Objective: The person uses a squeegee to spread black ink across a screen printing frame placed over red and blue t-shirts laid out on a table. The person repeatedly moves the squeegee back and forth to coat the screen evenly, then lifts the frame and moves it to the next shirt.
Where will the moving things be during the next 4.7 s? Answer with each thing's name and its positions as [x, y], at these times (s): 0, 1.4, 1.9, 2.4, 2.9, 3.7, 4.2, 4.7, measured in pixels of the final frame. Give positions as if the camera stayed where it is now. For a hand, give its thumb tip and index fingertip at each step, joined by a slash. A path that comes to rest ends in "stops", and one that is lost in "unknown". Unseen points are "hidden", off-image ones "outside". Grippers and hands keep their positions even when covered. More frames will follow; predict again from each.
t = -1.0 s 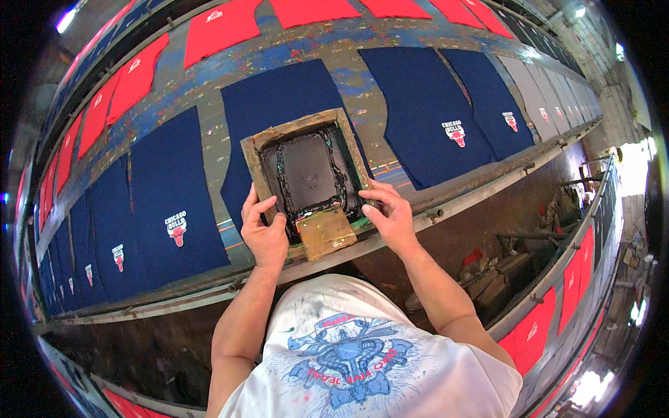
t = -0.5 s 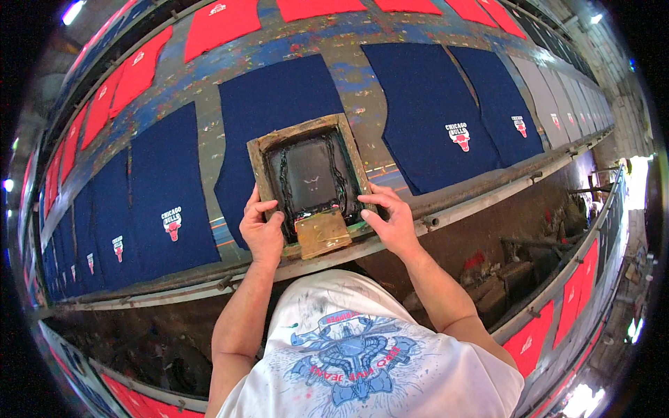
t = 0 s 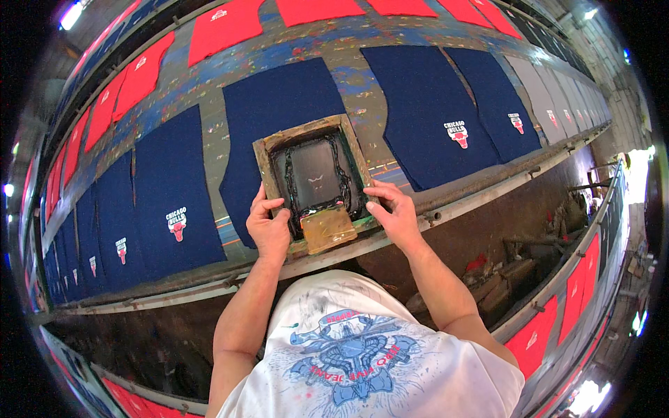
wooden screen printing frame: [315, 183] [317, 182] [314, 181] [318, 183] [317, 183] [400, 138] [454, 138] [454, 142]
wooden squeegee: [327, 228] [305, 161] [315, 198] [313, 201] [329, 228] [425, 190] [477, 177] [477, 177]
left hand: [285, 210]/[283, 202] [269, 202]/[271, 185] [268, 203]/[269, 186] [277, 207]/[274, 186] [285, 214]/[273, 187] [364, 178]/[365, 153] [429, 169]/[431, 155] [429, 170]/[428, 158]
right hand: [368, 206]/[367, 191] [326, 165]/[307, 157] [338, 193]/[319, 191] [333, 205]/[312, 197] [356, 216]/[353, 187] [446, 176]/[444, 158] [488, 169]/[485, 154] [488, 170]/[484, 155]

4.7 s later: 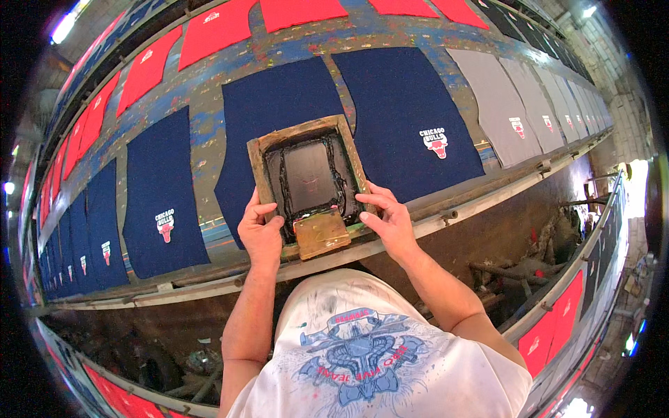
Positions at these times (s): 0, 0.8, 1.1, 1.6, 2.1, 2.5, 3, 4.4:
wooden screen printing frame: [310, 184] [309, 184] [313, 185] [312, 180] [307, 185] [309, 187] [310, 184] [407, 143]
wooden squeegee: [322, 233] [319, 232] [319, 232] [314, 232] [310, 196] [304, 196] [297, 158] [424, 188]
left hand: [281, 219]/[275, 206] [280, 216]/[274, 205] [284, 210]/[280, 201] [283, 210]/[277, 199] [273, 215]/[261, 190] [268, 210]/[262, 192] [270, 209]/[264, 191] [364, 180]/[357, 157]
right hand: [361, 218]/[358, 197] [360, 214]/[360, 191] [352, 245]/[350, 223] [338, 240]/[322, 227] [334, 192]/[312, 186] [328, 199]/[305, 191] [316, 164]/[295, 157] [455, 184]/[451, 161]

